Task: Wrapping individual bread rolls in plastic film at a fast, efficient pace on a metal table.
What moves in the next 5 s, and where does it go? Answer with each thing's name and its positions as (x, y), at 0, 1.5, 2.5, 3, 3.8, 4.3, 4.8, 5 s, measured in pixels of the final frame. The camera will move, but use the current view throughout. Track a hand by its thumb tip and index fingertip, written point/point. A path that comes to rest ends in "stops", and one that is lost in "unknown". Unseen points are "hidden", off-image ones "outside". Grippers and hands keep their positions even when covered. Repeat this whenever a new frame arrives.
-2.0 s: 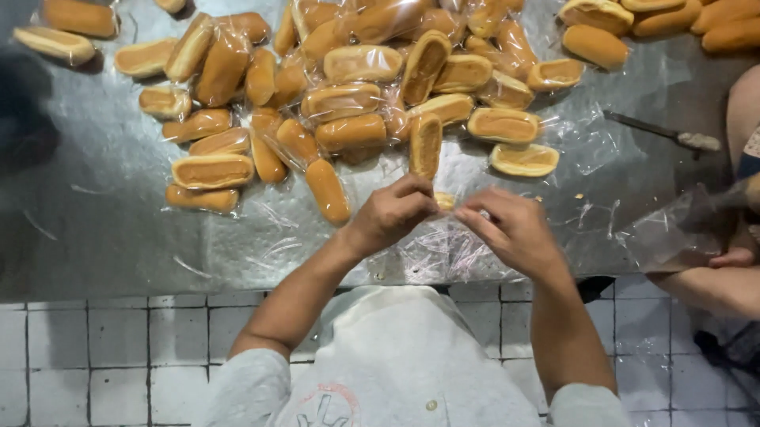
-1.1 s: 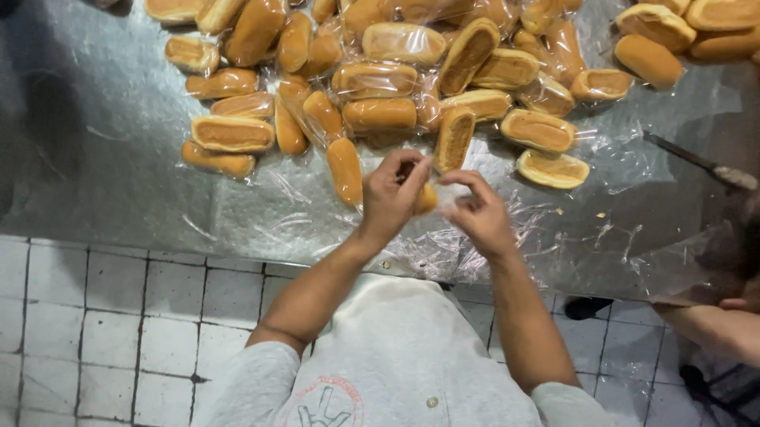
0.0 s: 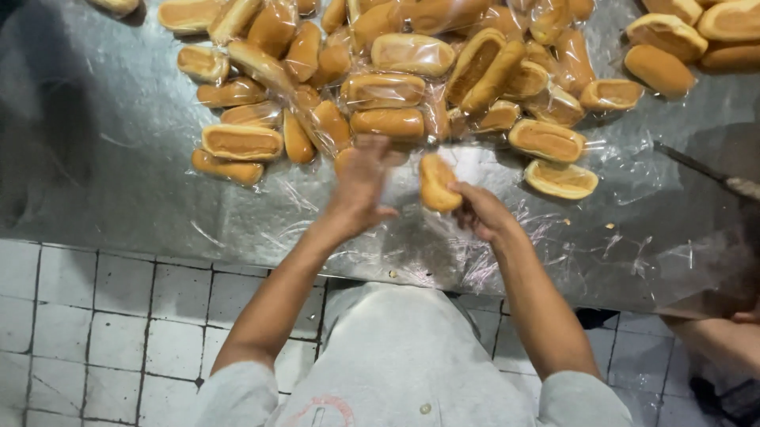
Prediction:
oblong bread roll in clear plastic: (438, 183) (432, 205) (426, 202) (251, 34) (169, 17) stops
oblong bread roll in clear plastic: (492, 117) (492, 117) (492, 117) (478, 109) (480, 249) (437, 273) (441, 343) (420, 251)
left hand: (398, 207)/(395, 151) (438, 212)/(441, 208) (415, 220)/(407, 209) (265, 138)/(268, 130) (446, 213)/(447, 209) (448, 220)/(434, 215) (441, 173)/(438, 174) (428, 153)/(427, 156)
right hand: (446, 182)/(444, 196) (429, 222)/(440, 217) (436, 223)/(438, 224) (472, 115)/(462, 128) (478, 232)/(478, 228) (443, 226)/(451, 225) (512, 215)/(517, 193) (452, 178)/(454, 174)

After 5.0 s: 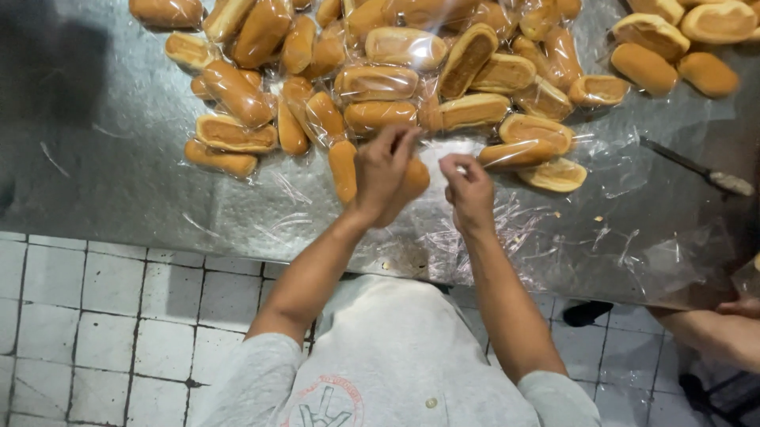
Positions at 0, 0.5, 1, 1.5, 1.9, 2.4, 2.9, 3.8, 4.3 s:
oblong bread roll in clear plastic: (404, 187) (385, 187) outside outside hidden hidden hidden hidden hidden
oblong bread roll in clear plastic: hidden hidden (445, 119) (408, 209) (435, 174) (426, 194) (417, 199) (236, 52) hidden
oblong bread roll in clear plastic: hidden hidden hidden (421, 152) (421, 152) (421, 152) (423, 150) (425, 148) (452, 189)
left hand: (419, 140)/(419, 143) (400, 227)/(403, 203) (312, 144)/(308, 134) (433, 187)/(437, 181) (427, 184)/(425, 180) (430, 202)/(431, 187) (441, 144)/(432, 147) (254, 137)/(261, 131) (445, 212)/(449, 182)
right hand: (444, 168)/(446, 164) (420, 208)/(418, 209) (449, 129)/(457, 131) (454, 201)/(452, 193) (455, 196)/(454, 190) (433, 215)/(439, 214) (462, 163)/(464, 167) (456, 164)/(459, 166) (525, 176)/(552, 161)

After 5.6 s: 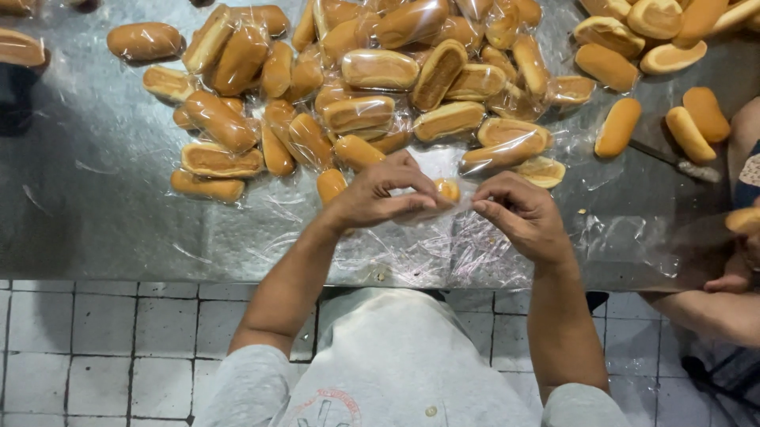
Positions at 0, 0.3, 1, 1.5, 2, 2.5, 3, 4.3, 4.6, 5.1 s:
oblong bread roll in clear plastic: (441, 193) (436, 197) (428, 194) (421, 167) (380, 201) (206, 36) stops
oblong bread roll in clear plastic: hidden hidden hidden (406, 138) (406, 138) (365, 172) (414, 187) (407, 190) (451, 171) (418, 184)
left hand: (431, 207)/(434, 201) (423, 201)/(425, 197) (404, 172)/(400, 171) (410, 160)/(406, 164) (374, 214)/(372, 200) (389, 176)/(373, 161) (413, 189)/(413, 180) (410, 147)/(410, 145) (424, 212)/(409, 156) (409, 183)/(408, 184)
right hand: (470, 205)/(469, 202) (461, 216)/(460, 214) (547, 175)/(542, 175) (446, 172)/(449, 170) (421, 191)/(426, 195) (384, 199)/(394, 195) (433, 185)/(436, 178) (453, 165)/(455, 168) (440, 185)/(441, 185) (444, 188)/(443, 189)

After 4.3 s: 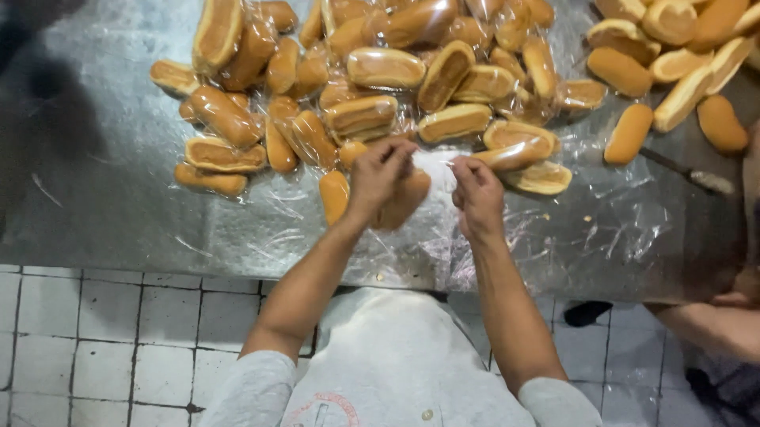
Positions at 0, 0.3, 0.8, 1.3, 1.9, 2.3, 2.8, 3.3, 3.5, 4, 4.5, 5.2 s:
oblong bread roll in clear plastic: (404, 197) (449, 179) (416, 192) (375, 206) (238, 70) (238, 70) (238, 70) hidden hidden hidden hidden hidden
oblong bread roll in clear plastic: hidden (414, 196) (414, 196) (414, 196) (389, 219) (411, 199) (406, 194) (423, 177) (418, 190) (401, 199) (405, 211) (310, 155)
oblong bread roll in clear plastic: (354, 155) (354, 155) (354, 155) (354, 155) (354, 155) (354, 155) (354, 155) (354, 155) (354, 155) (354, 155) (354, 155) (310, 174)
left hand: (410, 153)/(411, 150) (424, 218)/(411, 161) (409, 188)/(408, 189) (373, 220)/(369, 210) (401, 224)/(400, 202) (402, 206)/(402, 197) (413, 207)/(408, 200) (422, 200)/(416, 198) (423, 205)/(413, 200) (409, 157)/(403, 165) (397, 233)/(396, 215) (342, 191)/(330, 180)
right hand: (455, 171)/(456, 174) (441, 191)/(442, 191) (444, 195)/(444, 195) (433, 209)/(439, 211) (421, 192)/(431, 178) (425, 204)/(425, 202) (410, 217)/(418, 214) (423, 203)/(425, 195) (418, 215)/(431, 210) (446, 208)/(448, 171) (416, 231)/(418, 235) (361, 205)/(370, 199)

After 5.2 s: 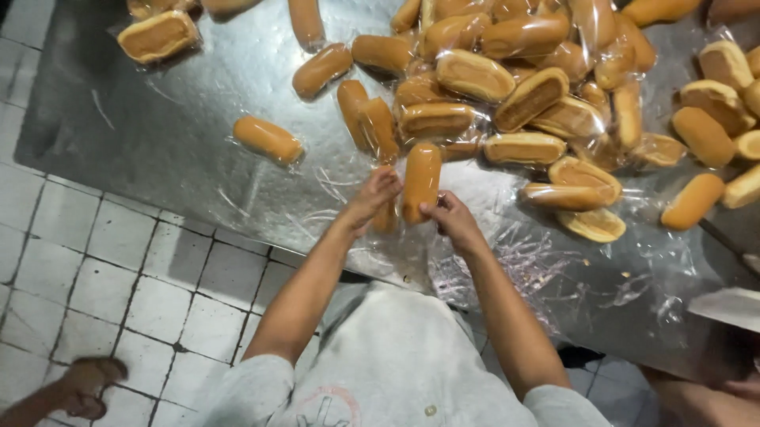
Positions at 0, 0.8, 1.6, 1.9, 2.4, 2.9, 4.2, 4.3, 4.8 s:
oblong bread roll in clear plastic: (400, 152) (268, 6) (268, 6) hidden hidden hidden hidden hidden hidden
oblong bread roll in clear plastic: (422, 181) (519, 300) (510, 260) (481, 266) (463, 213) (441, 222) (245, 12) stops
oblong bread roll in clear plastic: (382, 211) (382, 211) (382, 211) (382, 211) (382, 211) (382, 211) (394, 232) (413, 230) (419, 219)
left hand: (407, 189)/(392, 172) (483, 285)/(508, 225) (486, 250)/(491, 248) (474, 243)/(473, 237) (472, 171)/(468, 171) (429, 236)/(435, 221) (392, 225)/(393, 216) (401, 220)/(403, 212) (419, 227)/(418, 223)
right hand: (419, 207)/(426, 202) (501, 272)/(498, 261) (474, 262)/(482, 255) (530, 270)/(534, 268) (500, 198)/(504, 196) (454, 237)/(453, 240) (402, 236)/(404, 232) (418, 235)/(419, 232) (413, 240)/(424, 236)

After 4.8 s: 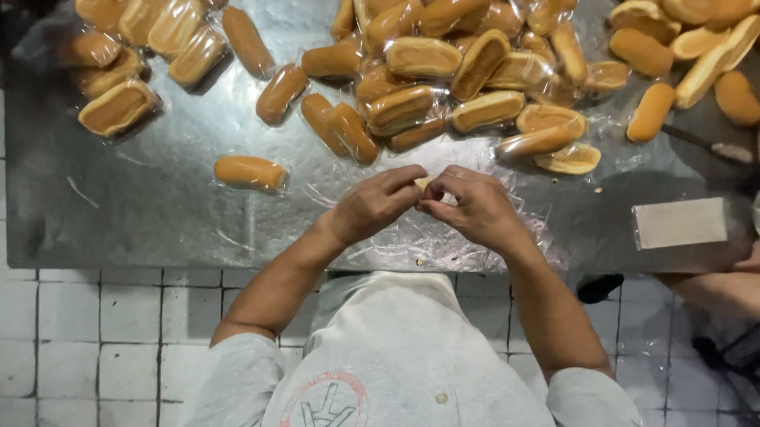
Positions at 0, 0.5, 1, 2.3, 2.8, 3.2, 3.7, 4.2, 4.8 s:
oblong bread roll in clear plastic: (423, 190) (431, 195) (419, 192) (399, 109) stops
oblong bread roll in clear plastic: hidden hidden hidden (411, 197) (428, 180) (430, 215) (422, 205) (424, 198) (412, 197)
left hand: (425, 196)/(423, 194) (434, 154)/(428, 155) (407, 210)/(406, 189) (412, 220)/(421, 184) (426, 193)/(420, 189) (427, 202)/(420, 201) (420, 208)/(413, 203) (425, 208)/(428, 198) (423, 151)/(416, 156)
right hand: (423, 210)/(431, 204) (497, 184)/(486, 166) (427, 211)/(425, 210) (432, 176)/(432, 166) (458, 193)/(458, 188) (464, 210)/(463, 207) (440, 224)/(450, 225) (422, 221)/(432, 215) (451, 174)/(452, 172)

